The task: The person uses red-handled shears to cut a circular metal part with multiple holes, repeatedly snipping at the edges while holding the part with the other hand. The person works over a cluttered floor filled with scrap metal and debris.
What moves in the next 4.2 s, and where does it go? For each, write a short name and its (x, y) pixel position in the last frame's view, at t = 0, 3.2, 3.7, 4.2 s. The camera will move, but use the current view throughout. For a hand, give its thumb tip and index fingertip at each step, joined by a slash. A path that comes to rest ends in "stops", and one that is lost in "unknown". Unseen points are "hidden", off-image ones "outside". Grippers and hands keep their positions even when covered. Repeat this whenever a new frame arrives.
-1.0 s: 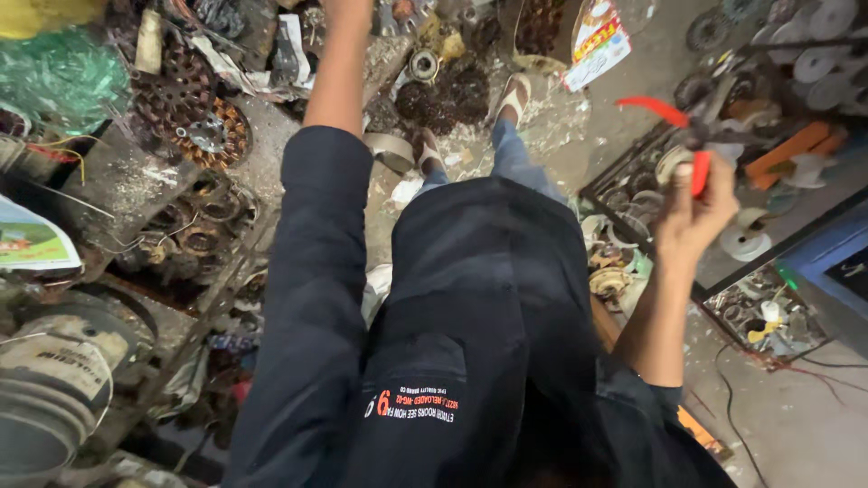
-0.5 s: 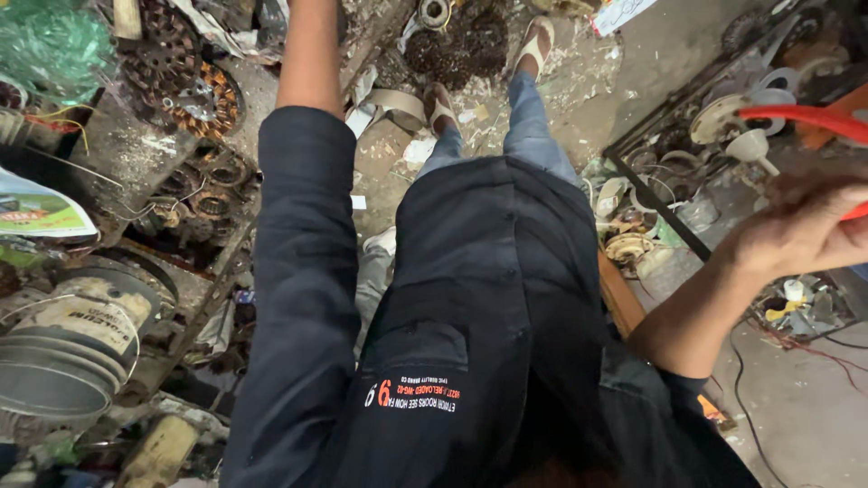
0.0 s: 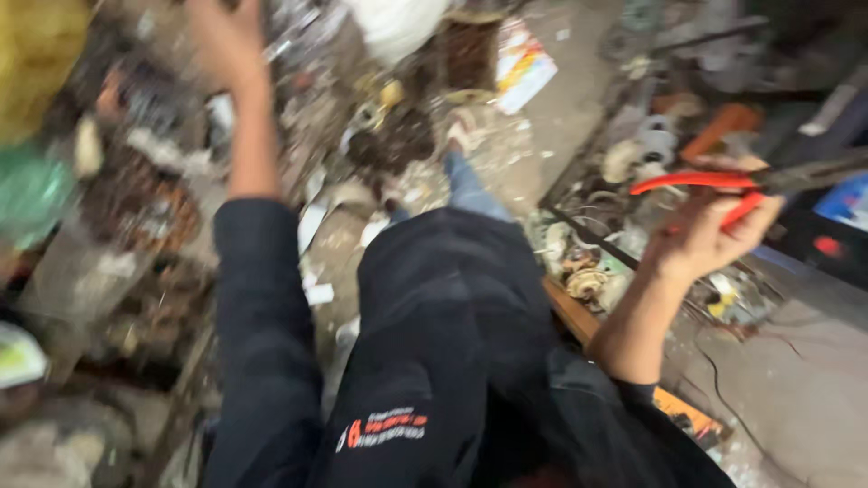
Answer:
red-handled pliers: (753, 184) (389, 93) (399, 93) (391, 77)
round slotted metal stator core: hidden (340, 8) (333, 6) outside
right hand: (744, 189)/(755, 170) (397, 100)/(405, 89) (401, 106)/(413, 102) (405, 107)/(405, 97)

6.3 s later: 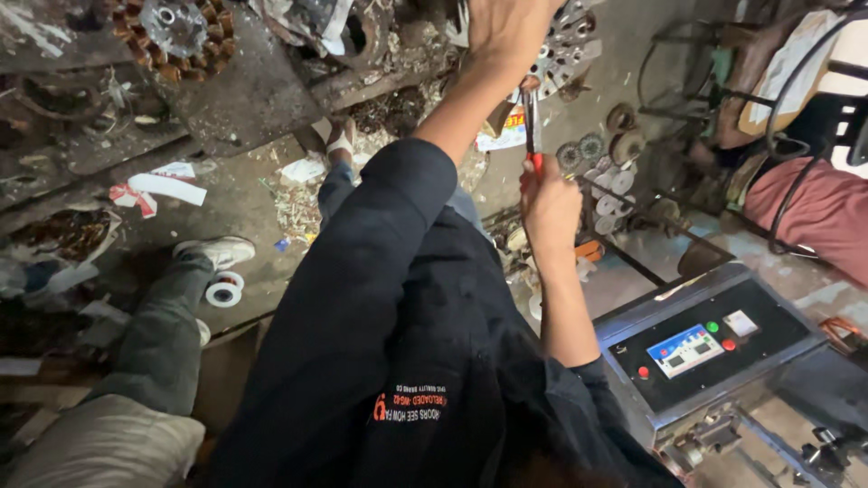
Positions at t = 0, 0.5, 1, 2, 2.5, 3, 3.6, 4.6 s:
red-handled pliers: (532, 149) (517, 161) (521, 160) (525, 141) (521, 124) (514, 139) (506, 156) (517, 146)
round slotted metal stator core: (559, 46) (552, 58) (557, 64) (546, 45) (548, 39) (541, 39) (528, 53) (529, 43)
left hand: outside/(535, 9) outside/(535, 9) (554, 11)/(525, 31) outside outside outside outside outside
right hand: (512, 171)/(520, 175) (520, 172)/(523, 180) (504, 178)/(506, 176) (513, 177)/(519, 170) (513, 156)/(524, 145) (508, 160)/(512, 158) (503, 157)/(515, 147) (511, 163)/(501, 177)

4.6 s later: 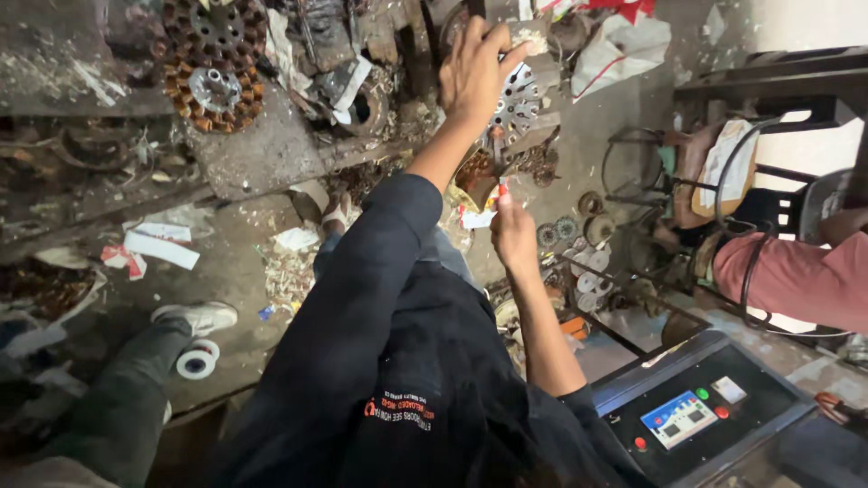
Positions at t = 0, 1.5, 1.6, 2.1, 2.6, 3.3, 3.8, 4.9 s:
red-handled pliers: (502, 182) (503, 182) (499, 182) (487, 192) (519, 179) (529, 170) (537, 175) (535, 179)
round slotted metal stator core: (510, 95) (506, 110) (505, 111) (521, 129) (532, 103) (524, 116) (533, 114) (541, 109)
left hand: (525, 48)/(501, 50) (527, 56)/(497, 56) (528, 56)/(496, 59) (564, 78)/(534, 69) (562, 63)/(527, 61) (558, 66)/(541, 60) (559, 63)/(543, 63) (564, 73)/(549, 70)
right hand: (497, 196)/(488, 209) (512, 193)/(500, 205) (509, 197)/(500, 208) (478, 199)/(467, 197) (508, 177)/(496, 184) (549, 187)/(552, 182) (536, 182)/(539, 179) (532, 193)/(540, 187)

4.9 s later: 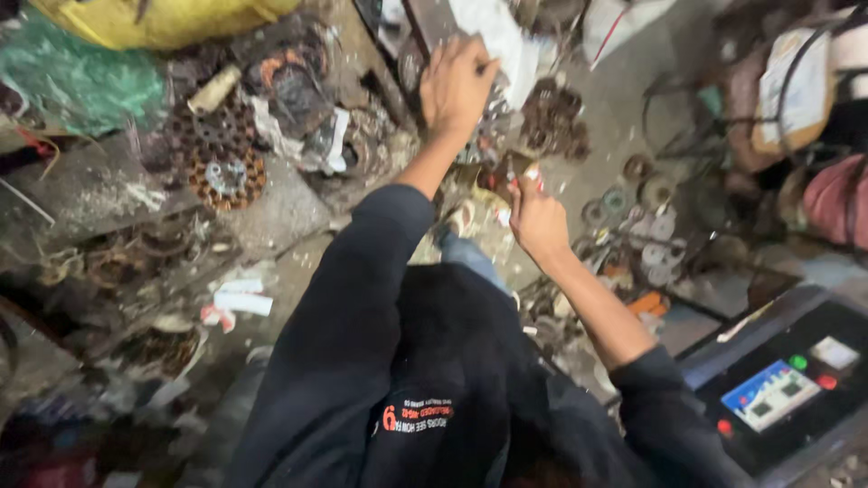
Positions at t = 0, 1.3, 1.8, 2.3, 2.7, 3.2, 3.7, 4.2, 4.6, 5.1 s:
red-handled pliers: (511, 176) (502, 191) (499, 195) (485, 203) (478, 205) (477, 197) (545, 169) (548, 161) (557, 181) (552, 220)
round slotted metal stator core: (488, 106) (477, 128) (473, 131) (482, 129) (484, 128) (481, 124) (517, 97) (501, 112) (504, 112) (512, 119)
left hand: (498, 63)/(483, 66) (493, 73)/(476, 74) (494, 76)/(476, 74) (500, 77)/(479, 78) (505, 77)/(484, 80) (508, 74)/(485, 75) (499, 122)/(499, 91) (470, 151)/(466, 135) (487, 160)/(476, 125) (526, 86)/(515, 71)
right hand: (513, 191)/(520, 183) (506, 219)/(515, 204) (499, 197)/(492, 197) (491, 211)/(474, 219) (474, 214)/(468, 223) (477, 204)/(473, 212) (538, 186)/(544, 172) (561, 177)/(572, 156) (555, 198)/(556, 185) (561, 223)/(550, 221)

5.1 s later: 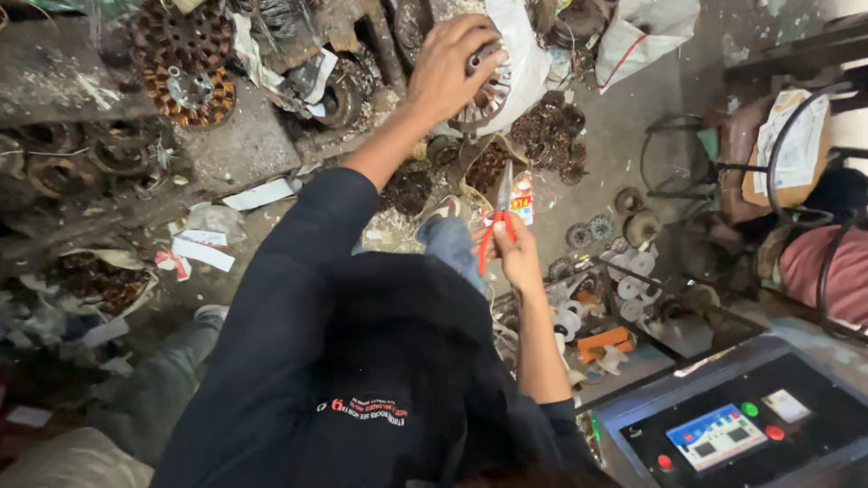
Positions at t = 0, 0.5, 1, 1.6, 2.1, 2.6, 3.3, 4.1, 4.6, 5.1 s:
red-handled pliers: (502, 213) (470, 181) (465, 173) (491, 166) (473, 136) (479, 174) (471, 163) (484, 138) (481, 163) (490, 132)
left hand: (498, 54)/(491, 36) (493, 64)/(499, 49) (489, 63)/(494, 48) (475, 71)/(488, 39) (470, 74)/(492, 43) (473, 68)/(491, 40) (463, 76)/(489, 42) (457, 72)/(482, 41) (461, 80)/(483, 49) (457, 74)/(482, 46)
right hand: (510, 218)/(501, 213) (465, 192)/(452, 191) (472, 182)/(460, 177) (482, 182)/(469, 180) (493, 174)/(496, 163) (474, 184)/(460, 184) (479, 163)/(465, 166) (491, 169)/(496, 155) (478, 165)/(469, 172) (511, 172)/(512, 150)

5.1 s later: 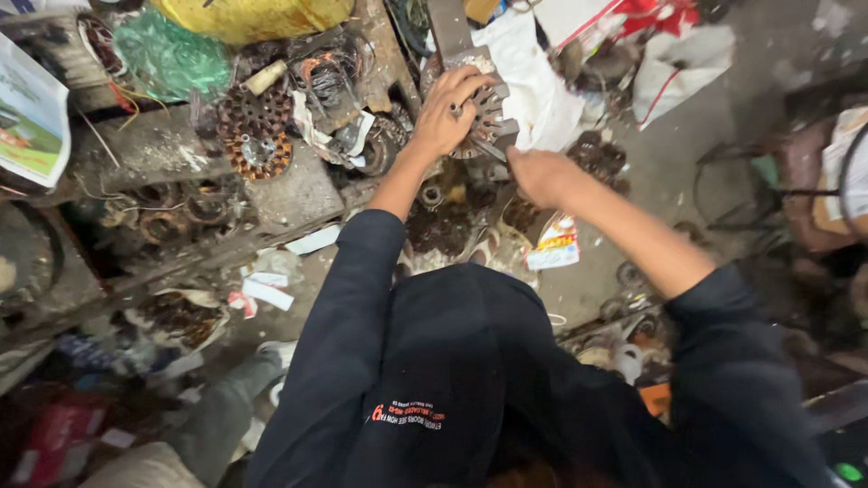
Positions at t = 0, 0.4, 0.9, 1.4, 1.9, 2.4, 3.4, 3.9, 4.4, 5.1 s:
red-handled pliers: (502, 156) (519, 188) (513, 160) (522, 174) (506, 176) (514, 164) (539, 111) (540, 163) (541, 206) (509, 184)
round slotted metal stator core: (472, 114) (473, 119) (474, 116) (479, 125) (478, 122) (472, 114) (475, 137) (463, 120) (459, 112) (470, 119)
left hand: (467, 107)/(487, 81) (469, 110)/(486, 86) (476, 111)/(488, 87) (478, 116)/(492, 90) (477, 114)/(489, 87) (468, 105)/(485, 78) (472, 114)/(470, 89) (387, 105)/(416, 105) (437, 97)/(427, 84) (479, 84)/(451, 79)
right hand: (525, 190)/(523, 170) (518, 192)/(516, 193) (523, 187)/(523, 193) (520, 188)/(519, 197) (514, 167)/(511, 181) (515, 189)/(509, 198) (501, 146)/(524, 134) (463, 155)/(461, 144) (522, 209)/(524, 202) (509, 193)/(519, 191)

